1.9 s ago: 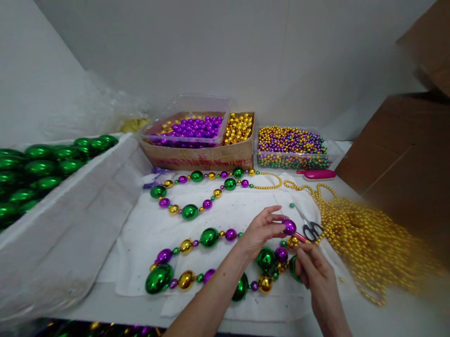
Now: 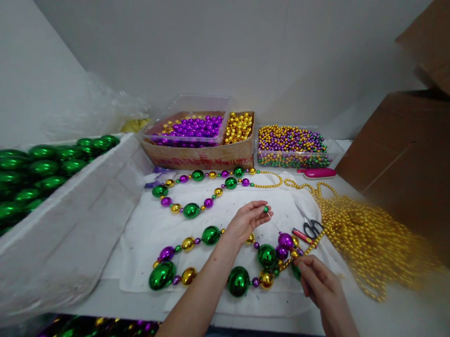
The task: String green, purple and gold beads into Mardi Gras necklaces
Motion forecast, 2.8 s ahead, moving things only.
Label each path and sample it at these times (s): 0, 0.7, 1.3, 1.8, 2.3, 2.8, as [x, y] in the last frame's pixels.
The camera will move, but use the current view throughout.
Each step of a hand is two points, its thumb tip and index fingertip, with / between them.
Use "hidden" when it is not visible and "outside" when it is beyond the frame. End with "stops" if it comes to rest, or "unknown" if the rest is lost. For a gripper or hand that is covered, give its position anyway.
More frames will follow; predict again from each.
green, purple and gold bead necklace: [229, 260] [227, 262] [226, 260] [224, 256] [216, 260] [222, 257]
purple bead: [285, 242] [286, 235] [278, 212] [278, 214] [253, 237] [239, 224]
small green bead: [266, 210] [279, 223] [275, 202] [280, 206] [254, 214] [231, 221]
long thin beading needle: [279, 231] [284, 231] [269, 189] [272, 183] [265, 168] [322, 120]
left hand: [266, 210]/[266, 205] [278, 220]/[277, 218] [265, 175]/[267, 177] [267, 171]/[269, 170] [274, 202]/[277, 207] [246, 202]/[244, 206]
right hand: [298, 261]/[295, 267] [296, 255]/[292, 260] [286, 213]/[278, 195] [274, 194]/[274, 198] [266, 178]/[267, 182] [310, 156]/[309, 163]

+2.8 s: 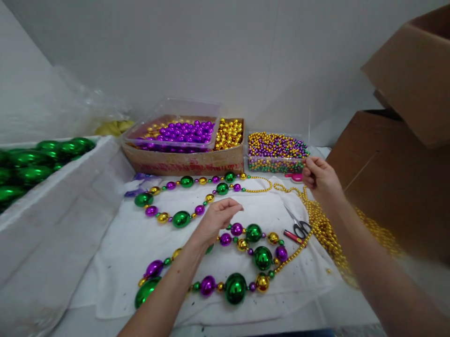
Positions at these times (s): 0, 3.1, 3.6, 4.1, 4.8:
green, purple and gold bead necklace: [221, 264] [234, 242] [232, 278] [233, 287] [235, 291]
purple bead: [237, 229] [113, 192] [216, 234] [230, 234] [227, 257]
small green bead: [229, 227] [94, 175] [216, 221] [232, 221] hidden
left hand: [244, 207]/[241, 211] [66, 69]/[93, 74] [235, 156]/[227, 160] [267, 172]/[261, 177] [261, 220]/[257, 225]

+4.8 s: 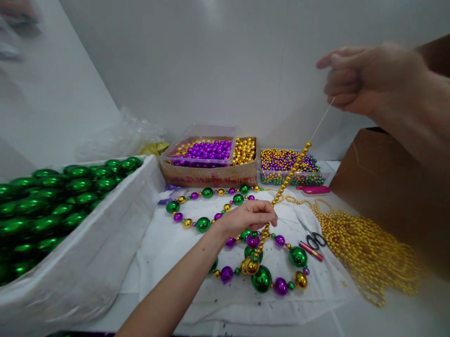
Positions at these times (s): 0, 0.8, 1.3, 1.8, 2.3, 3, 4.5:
green, purple and gold bead necklace: [260, 262] [268, 259] [275, 258] [273, 259] [265, 261] [267, 262] [264, 258]
purple bead: [253, 240] [260, 234] [269, 256] [263, 257] [254, 257] [253, 258] [244, 252]
small green bead: hidden hidden [267, 247] [258, 248] [250, 249] [248, 251] hidden
black-handled scissors: [314, 238] [314, 238] [314, 238] [310, 228] [341, 250] [298, 244] [308, 220]
left hand: [277, 218]/[274, 223] [275, 193]/[273, 201] [286, 221]/[282, 228] [273, 229]/[269, 234] [263, 228]/[261, 233] [260, 229]/[257, 234] [252, 226]/[249, 234]
right hand: [332, 61]/[326, 68] [268, 157]/[264, 161] [293, 186]/[286, 189] [307, 235]/[308, 231] [347, 263]/[337, 250] [302, 243]/[290, 250] [307, 224]/[310, 223]

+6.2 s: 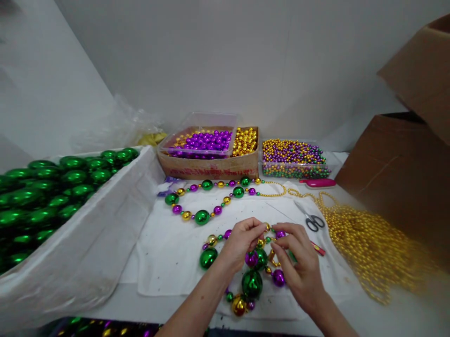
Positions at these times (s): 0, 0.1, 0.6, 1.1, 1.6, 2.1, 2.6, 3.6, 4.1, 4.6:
left hand: [268, 225]/[263, 233] [269, 228]/[264, 235] [269, 235]/[264, 241] [272, 234]/[265, 241] [274, 238]/[272, 244] [267, 242]/[266, 247] [266, 244]/[266, 248] [271, 252]/[274, 245] [268, 239]/[264, 246] [271, 251]/[274, 246]
right hand: [278, 246]/[273, 250] [274, 244]/[269, 248] [277, 231]/[277, 238] [270, 239]/[266, 247] [277, 235]/[277, 243] [279, 238]/[277, 244] [270, 242]/[273, 249] [275, 244]/[280, 253] [275, 257]/[267, 255] [275, 248]/[280, 256]

